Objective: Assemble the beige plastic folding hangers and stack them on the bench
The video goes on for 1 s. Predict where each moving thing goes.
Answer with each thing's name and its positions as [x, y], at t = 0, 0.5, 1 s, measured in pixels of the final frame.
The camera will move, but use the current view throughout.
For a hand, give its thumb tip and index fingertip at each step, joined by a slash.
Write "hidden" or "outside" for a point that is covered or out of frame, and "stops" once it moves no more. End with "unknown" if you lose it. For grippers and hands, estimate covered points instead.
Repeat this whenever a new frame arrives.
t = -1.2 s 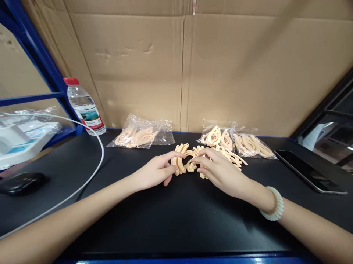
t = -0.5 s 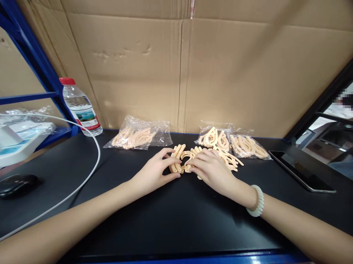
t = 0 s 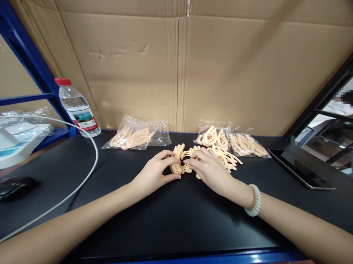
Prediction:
right hand: [191, 165]/[185, 166] [214, 145]/[209, 145] [202, 178]/[199, 172]

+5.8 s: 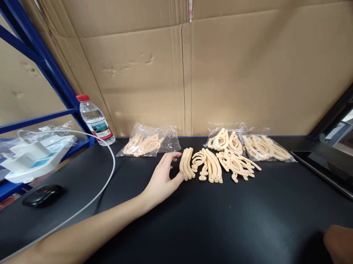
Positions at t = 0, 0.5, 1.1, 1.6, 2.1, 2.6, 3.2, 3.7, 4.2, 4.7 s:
beige plastic hanger hook: [203, 155] [203, 155] [203, 155] [199, 154] [201, 154] [206, 179] [217, 178] stops
left hand: [183, 171]/[182, 156] [179, 167]/[181, 156] [181, 172]/[186, 163] [184, 173]/[189, 165] [183, 173]/[189, 165] [198, 185]/[198, 174] [205, 195]/[200, 194] [184, 169]/[185, 162] [185, 171]/[187, 166] [186, 163]/[180, 162]

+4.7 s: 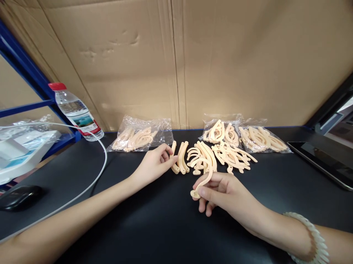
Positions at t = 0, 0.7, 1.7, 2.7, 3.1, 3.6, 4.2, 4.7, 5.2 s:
beige plastic hanger hook: [210, 175] [210, 174] [212, 172] [205, 179] [209, 177] [213, 177] [221, 174] [220, 175] [216, 174]
beige plastic hanger arm: [173, 155] [169, 150] [172, 170] [166, 179] [164, 183] stops
left hand: [179, 158]/[173, 157] [175, 152]/[173, 150] [187, 178]/[183, 176] [189, 189]/[185, 185] [191, 193]/[185, 190] [192, 195]/[185, 193] [193, 192]/[183, 190] [192, 190]/[183, 190] [197, 196]/[191, 189]
right hand: [194, 188]/[195, 192] [194, 188]/[194, 191] [202, 181]/[203, 186] [200, 187]/[201, 192] [202, 187]/[204, 193] [203, 192]/[206, 195] [202, 190]/[202, 191] [199, 194]/[199, 191] [198, 192]/[198, 194]

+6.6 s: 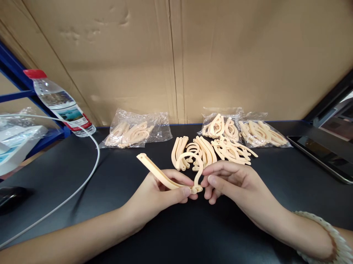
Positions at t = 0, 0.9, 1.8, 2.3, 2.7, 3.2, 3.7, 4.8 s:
beige plastic hanger hook: [200, 166] [194, 159] [191, 154] [191, 154] [192, 156] [192, 159] [200, 168] [199, 175]
beige plastic hanger arm: [163, 178] [159, 174] [156, 172] [157, 172] [157, 174] [157, 176] [159, 180] [160, 180]
beige plastic hanger arm: [213, 153] [212, 154] [219, 152] [221, 158] [223, 148] [221, 160] [222, 161] [221, 167]
left hand: [196, 190]/[195, 188] [188, 178]/[187, 175] [185, 175]/[185, 172] [187, 175]/[186, 171] [192, 180]/[190, 171] [195, 184]/[195, 178] [198, 192]/[200, 191] [198, 200]/[198, 195]
right hand: [207, 178]/[203, 176] [214, 165]/[207, 168] [230, 150]/[221, 153] [219, 168]/[214, 137] [211, 170]/[208, 144] [204, 179]/[200, 172] [202, 183]/[202, 177] [204, 195]/[203, 187]

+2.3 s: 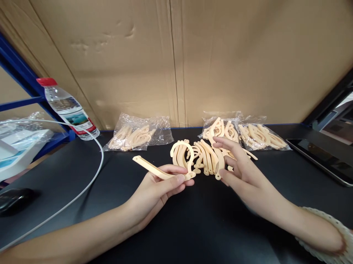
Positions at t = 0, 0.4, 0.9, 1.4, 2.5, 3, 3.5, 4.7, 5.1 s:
beige plastic hanger hook: [191, 155] [193, 158] [193, 161] [200, 169] [199, 176] [198, 182] [200, 179] [206, 170] [203, 166]
beige plastic hanger arm: [159, 173] [160, 175] [160, 176] [161, 181] [163, 181] [163, 182] [166, 179] [166, 175] [162, 175]
beige plastic hanger arm: [221, 160] [222, 150] [220, 161] [221, 163] [221, 168] [222, 171] [221, 171] [224, 164] [226, 162]
left hand: [188, 176]/[187, 172] [193, 180]/[191, 172] [195, 185]/[196, 179] [198, 192]/[201, 192] [198, 200]/[198, 196] [197, 204]/[199, 199] [197, 204]/[196, 197] [201, 188]/[198, 186] [198, 183]/[195, 184]
right hand: [218, 169]/[214, 139] [211, 171]/[207, 147] [204, 179]/[201, 173] [202, 183]/[202, 178] [204, 195]/[203, 188] [204, 197]/[202, 191] [205, 198]/[200, 189] [203, 186]/[203, 181] [200, 183]/[201, 176]

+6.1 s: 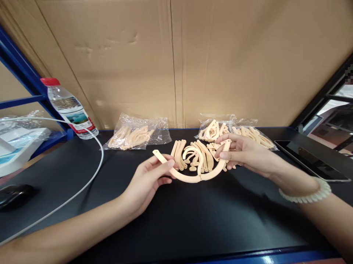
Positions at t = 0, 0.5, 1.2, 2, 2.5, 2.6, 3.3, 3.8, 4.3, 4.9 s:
beige plastic hanger hook: [200, 159] [211, 171] [211, 182] [211, 182] [211, 182] [211, 182] [211, 182] [209, 180] [204, 179] [204, 179]
beige plastic hanger arm: [174, 172] [185, 196] [181, 202] [180, 202] [180, 202] [180, 202] [180, 202] [180, 202] [174, 199] [174, 199]
beige plastic hanger arm: [220, 166] [231, 188] [233, 200] [232, 199] [232, 199] [232, 199] [232, 199] [230, 200] [226, 198] [226, 198]
left hand: [177, 161]/[174, 161] [176, 192]/[175, 190] [175, 204]/[180, 201] [175, 168]/[178, 163] [174, 168]/[177, 164] [173, 167]/[176, 164] [173, 167]/[175, 164] [185, 208]/[182, 205] [174, 169]/[176, 167] [178, 164]/[190, 164]
right hand: [218, 156]/[217, 147] [239, 186]/[237, 183] [239, 196]/[237, 195] [221, 157]/[220, 160] [221, 155]/[224, 161] [224, 151]/[225, 155] [235, 137]/[233, 134] [230, 140]/[228, 138] [229, 141]/[226, 140] [197, 168]/[191, 163]

